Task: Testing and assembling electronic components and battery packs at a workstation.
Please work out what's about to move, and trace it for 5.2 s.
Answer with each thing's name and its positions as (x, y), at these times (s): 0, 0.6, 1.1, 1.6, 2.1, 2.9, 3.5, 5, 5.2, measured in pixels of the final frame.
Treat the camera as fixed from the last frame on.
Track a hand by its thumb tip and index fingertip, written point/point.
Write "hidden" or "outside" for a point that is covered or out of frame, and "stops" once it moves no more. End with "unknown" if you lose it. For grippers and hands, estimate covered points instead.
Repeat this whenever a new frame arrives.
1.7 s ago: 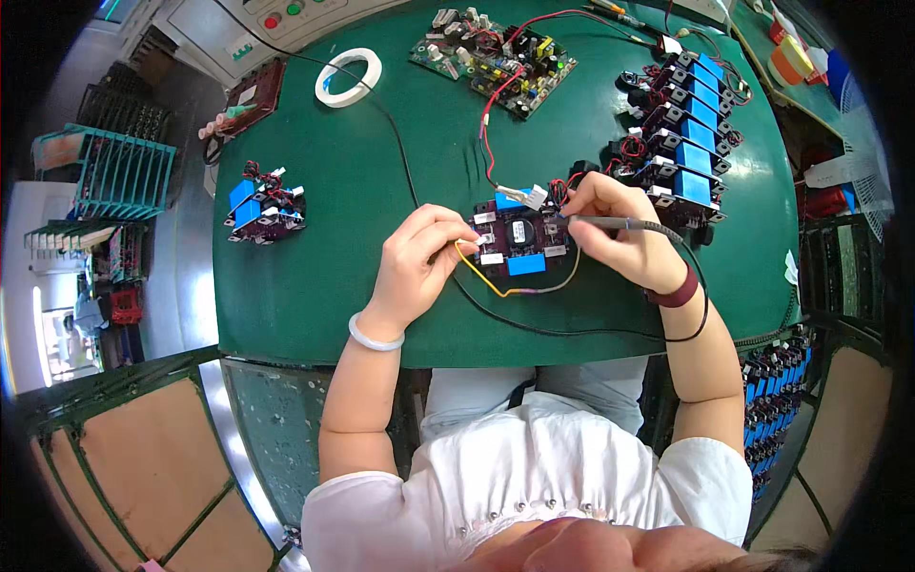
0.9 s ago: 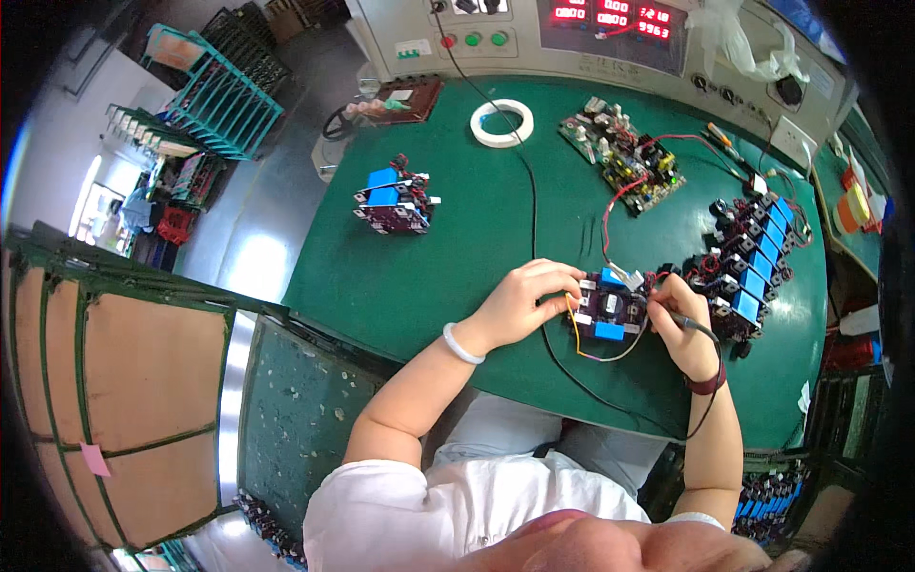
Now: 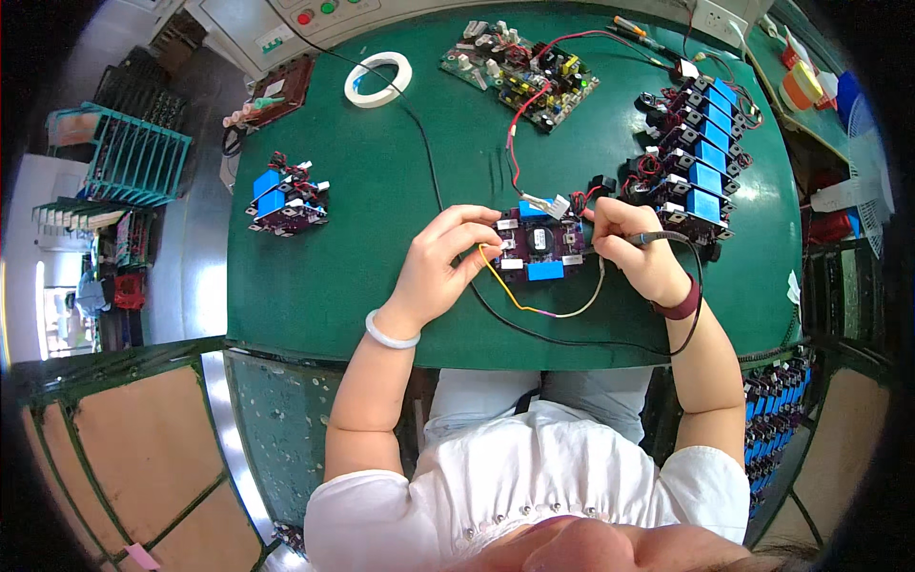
gray oscilloscope probe with yellow ground lead: (629, 237) (638, 238) (564, 235) (544, 232) (545, 229) (557, 230) (560, 225) (578, 250) (572, 297)
red power lead with white connector: (515, 166) (515, 166) (515, 166) (515, 166) (515, 166) (515, 166) (515, 166) (484, 130) (501, 152)
left hand: (496, 252)/(493, 240) (502, 251)/(492, 234) (502, 260)/(497, 244) (508, 260)/(492, 240) (515, 262)/(513, 246) (502, 249)/(501, 239) (506, 246)/(504, 235) (478, 198)/(503, 192) (433, 228)/(460, 219)
right hand: (601, 243)/(604, 242) (605, 235)/(613, 237) (545, 237)/(543, 222) (530, 240)/(526, 229) (531, 232)/(529, 223) (536, 234)/(542, 237) (538, 228)/(547, 234) (576, 237)/(549, 205) (552, 290)/(544, 255)

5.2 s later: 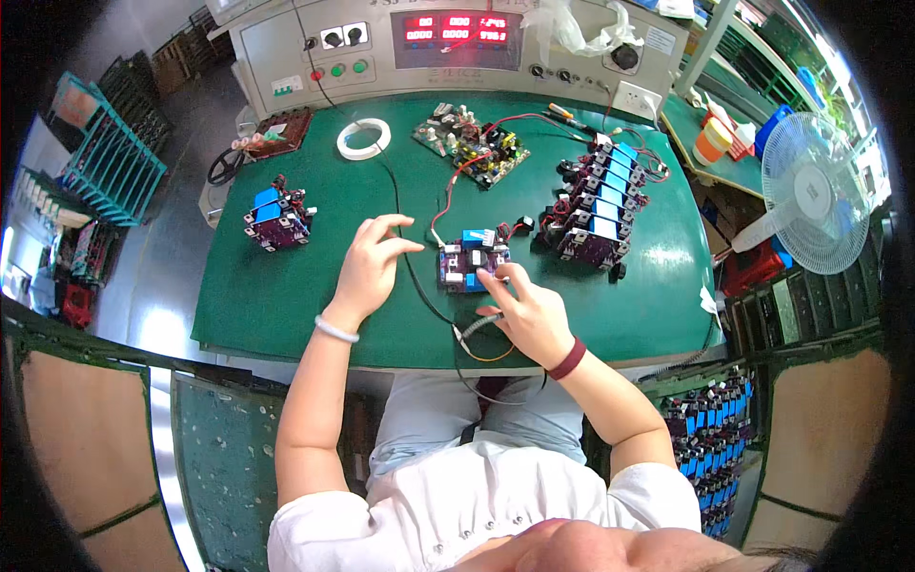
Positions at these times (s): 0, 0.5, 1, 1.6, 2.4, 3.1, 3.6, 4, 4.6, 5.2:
purple circuit board with blue capacitors: (473, 263) (518, 285) (581, 293) (590, 262) (579, 263) (592, 272) (587, 263) (584, 260) (594, 261) (596, 271)
gray oscilloscope probe with yellow ground lead: (503, 312) (538, 337) (629, 318) (626, 301) (605, 301) (644, 304) (617, 296) (616, 288) (631, 329) (628, 465)
left hand: (394, 255)/(416, 249) (471, 280)/(486, 249) (546, 288)/(575, 268) (569, 258)/(574, 237) (559, 266)/(553, 248) (566, 274)/(567, 259) (563, 268)/(548, 252) (562, 263)/(547, 247) (572, 269)/(552, 244) (562, 484)/(572, 493)
right hand: (487, 309)/(481, 275) (518, 321)/(532, 295) (600, 311)/(618, 274) (604, 295)/(618, 270) (598, 301)/(611, 276) (640, 299)/(645, 287) (599, 298)/(613, 266) (606, 288)/(614, 273) (616, 315)/(627, 319) (608, 468)/(611, 451)

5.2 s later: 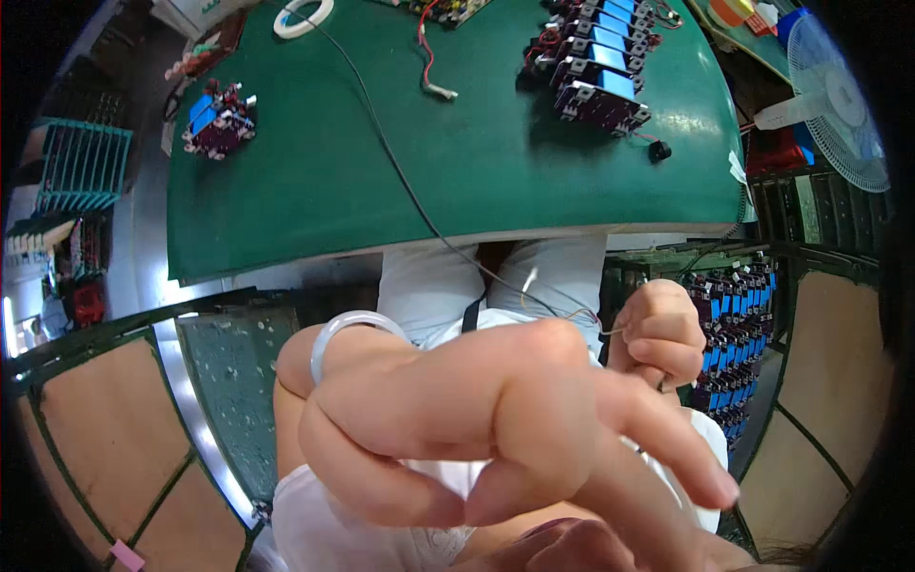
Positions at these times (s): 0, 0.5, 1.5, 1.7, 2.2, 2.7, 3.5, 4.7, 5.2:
gray oscilloscope probe with yellow ground lead: (658, 372) (618, 388) (536, 416) (551, 414) (541, 395) (534, 392) (546, 373) (554, 354) (565, 343)
left hand: (563, 418)/(577, 439) outside/(369, 514) (500, 565)/(494, 552) (534, 561)/(528, 552) (526, 545)/(518, 536) (500, 535)/(490, 528) (542, 570)/(534, 566) (540, 563)/(530, 562) (496, 541)/(485, 542)
right hand: (631, 374)/(636, 349) (545, 379)/(555, 352) (494, 405)/(505, 376) (512, 392)/(518, 377) (496, 376)/(499, 365) (485, 364)/(485, 365) (498, 346)/(498, 341) (515, 331)/(510, 324) (522, 308)/(519, 301)

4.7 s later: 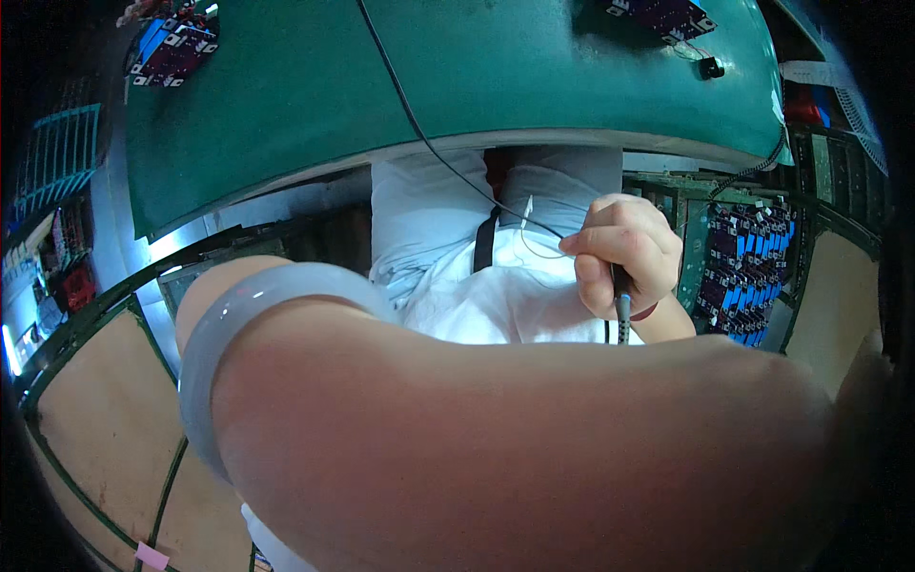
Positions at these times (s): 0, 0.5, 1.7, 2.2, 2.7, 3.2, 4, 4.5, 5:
purple circuit board with blue capacitors: (173, 56) (173, 56) (173, 56) (173, 56) (173, 56) (173, 56) (173, 56) (202, 82) (184, 91)
gray oscilloscope probe with yellow ground lead: (620, 286) (638, 273) (634, 232) (617, 227) (603, 227) (588, 226) (620, 193) (606, 181) (599, 181)
left hand: (598, 538)/(587, 536) (559, 525)/(545, 527) (694, 435)/(678, 442) unknown
right hand: (568, 253)/(567, 245) (581, 225)/(585, 216) (587, 204)/(593, 201) (575, 194)/(574, 196) (559, 195)/(559, 196) (544, 195)/(552, 196) (571, 162)/(560, 163) (563, 154)/(559, 159) (554, 151)/(550, 154)

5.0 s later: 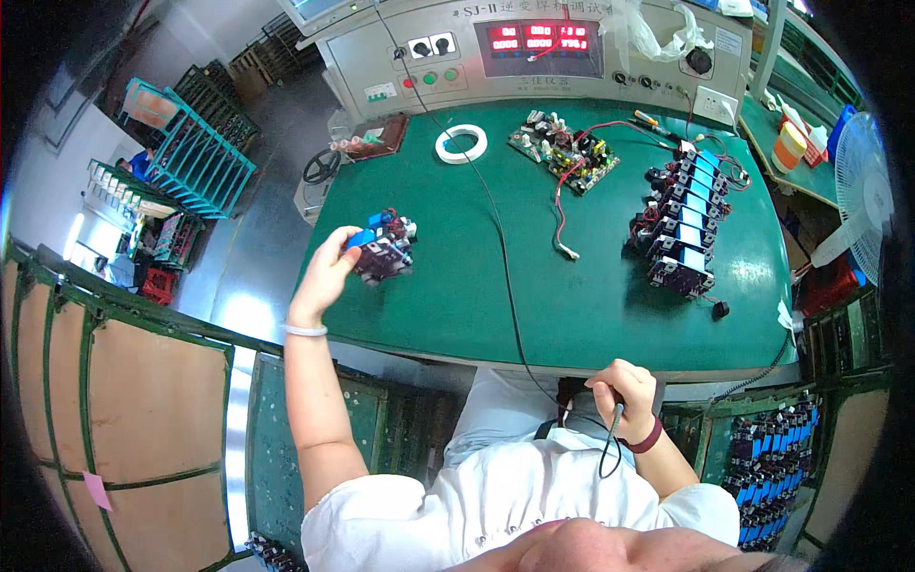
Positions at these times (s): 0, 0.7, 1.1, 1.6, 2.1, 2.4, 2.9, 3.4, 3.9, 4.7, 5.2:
purple circuit board with blue capacitors: (379, 256) (565, 294) (565, 294) (557, 300) (577, 296) (579, 287) stops
gray oscilloscope probe with yellow ground lead: (619, 402) (638, 412) (637, 396) (657, 399) (693, 310) (645, 282) (585, 282) (594, 277) (594, 275) (594, 273) (638, 275)
red power lead with white connector: (559, 220) (559, 220) (559, 220) (559, 220) (559, 220) (559, 220) (558, 192) (547, 202) (550, 203) (553, 207) (542, 208)
left hand: (359, 246)/(363, 237) (557, 324)/(555, 310) (533, 281)/(563, 266) (530, 293)/(560, 273) (584, 334)/(558, 305) (590, 322)/(571, 304) (559, 241)/(575, 230) (543, 235)/(549, 229) (542, 236)/(550, 235) (544, 240)/(554, 240) (567, 357)/(567, 334)
right hand: (595, 382)/(592, 384) (616, 389)/(615, 389) (611, 373)/(610, 374) (631, 376)/(627, 376) (659, 286)/(637, 301) (605, 269)/(597, 277) (562, 290)/(554, 266) (566, 274)/(575, 260) (569, 270)/(571, 253) (568, 268)/(568, 255) (602, 252)/(601, 236)

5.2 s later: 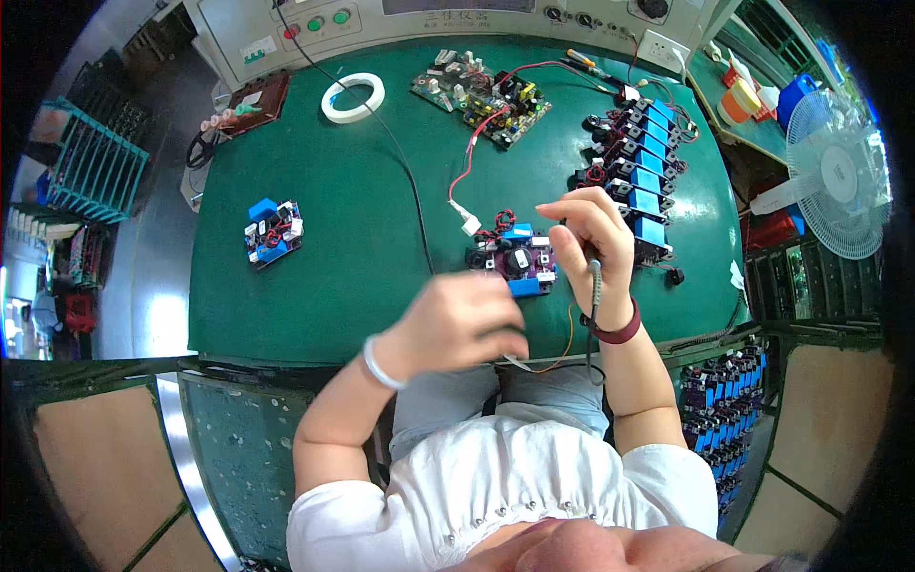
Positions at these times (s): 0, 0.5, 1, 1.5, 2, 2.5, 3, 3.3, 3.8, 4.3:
gray oscilloscope probe with yellow ground lead: (593, 260) (627, 294) (590, 278) (576, 258) (567, 254) (573, 261) (575, 260) (574, 258) (584, 263) (581, 261)
left hand: (507, 352)/(505, 327) (486, 337)/(491, 326) (464, 265)/(466, 254) (466, 264)/(467, 256) (455, 272)/(458, 262) (460, 273)/(461, 263) stops
right hand: (545, 232)/(543, 211) (683, 270)/(624, 242) (632, 242)/(568, 245) (595, 226)/(549, 250) (556, 226)/(539, 251) (538, 240)/(549, 252) (542, 237)/(557, 251) (543, 238)/(560, 253) (569, 231)/(562, 263) (553, 236)/(551, 262)

